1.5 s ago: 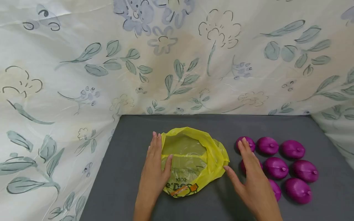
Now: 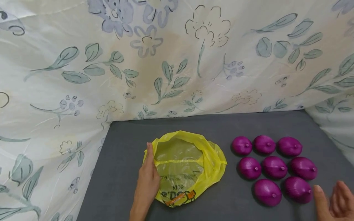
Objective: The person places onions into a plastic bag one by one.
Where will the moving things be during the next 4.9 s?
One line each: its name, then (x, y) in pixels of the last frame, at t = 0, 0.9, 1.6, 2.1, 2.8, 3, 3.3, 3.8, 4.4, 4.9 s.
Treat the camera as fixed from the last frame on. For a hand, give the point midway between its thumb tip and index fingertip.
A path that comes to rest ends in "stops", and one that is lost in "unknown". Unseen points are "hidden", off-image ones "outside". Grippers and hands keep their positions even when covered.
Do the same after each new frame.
purple onion: (298, 190) (297, 188) (308, 182) (282, 153) (212, 139) (200, 141) (182, 143) (171, 147) (165, 147) (164, 150)
right hand: (332, 186) (307, 186) (318, 179) (287, 152) (215, 137) (202, 139) (183, 142) (169, 146) (162, 146) (162, 149)

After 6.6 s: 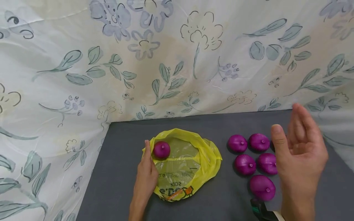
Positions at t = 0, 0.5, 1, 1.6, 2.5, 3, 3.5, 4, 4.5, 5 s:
purple onion: (296, 164) (296, 164) (296, 164) (296, 164) (298, 166) (308, 159) (305, 144) (273, 128) (233, 120) (204, 121)

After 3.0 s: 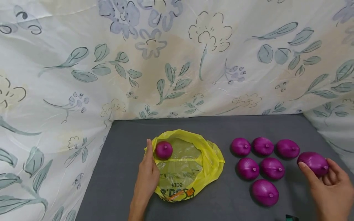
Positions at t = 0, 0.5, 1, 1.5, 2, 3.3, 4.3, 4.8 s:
purple onion: (313, 164) (312, 149) (281, 133) (240, 123) (210, 124) (181, 147) stops
right hand: (320, 162) (317, 149) (283, 132) (243, 123) (214, 124) (180, 147) (183, 146) (200, 135)

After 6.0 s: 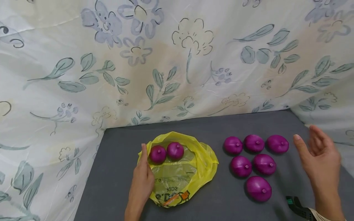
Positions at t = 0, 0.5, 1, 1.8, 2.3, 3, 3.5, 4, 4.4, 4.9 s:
purple onion: (278, 144) (278, 144) (278, 144) (279, 145) (268, 130) (211, 122) (190, 140) (189, 148) (189, 150) (189, 152)
right hand: (308, 132) (303, 138) (286, 141) (285, 140) (271, 125) (214, 121) (189, 139) (188, 147) (187, 149) (197, 138)

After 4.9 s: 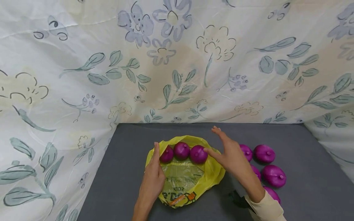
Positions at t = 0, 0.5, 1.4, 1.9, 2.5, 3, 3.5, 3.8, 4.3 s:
purple onion: (274, 176) (274, 176) (274, 176) (274, 176) (273, 172) (278, 167) (265, 153) (256, 144) (223, 139)
right hand: (211, 140) (269, 123) (323, 155) (286, 168) (278, 170) (283, 163) (269, 149) (257, 141) (224, 137)

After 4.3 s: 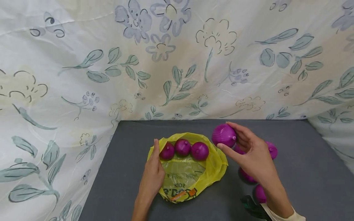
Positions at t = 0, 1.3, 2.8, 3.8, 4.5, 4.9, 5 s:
purple onion: (224, 136) (173, 161) (175, 167) stops
right hand: (225, 134) (171, 161) (230, 130) (306, 136) (292, 146) (279, 147) (276, 147)

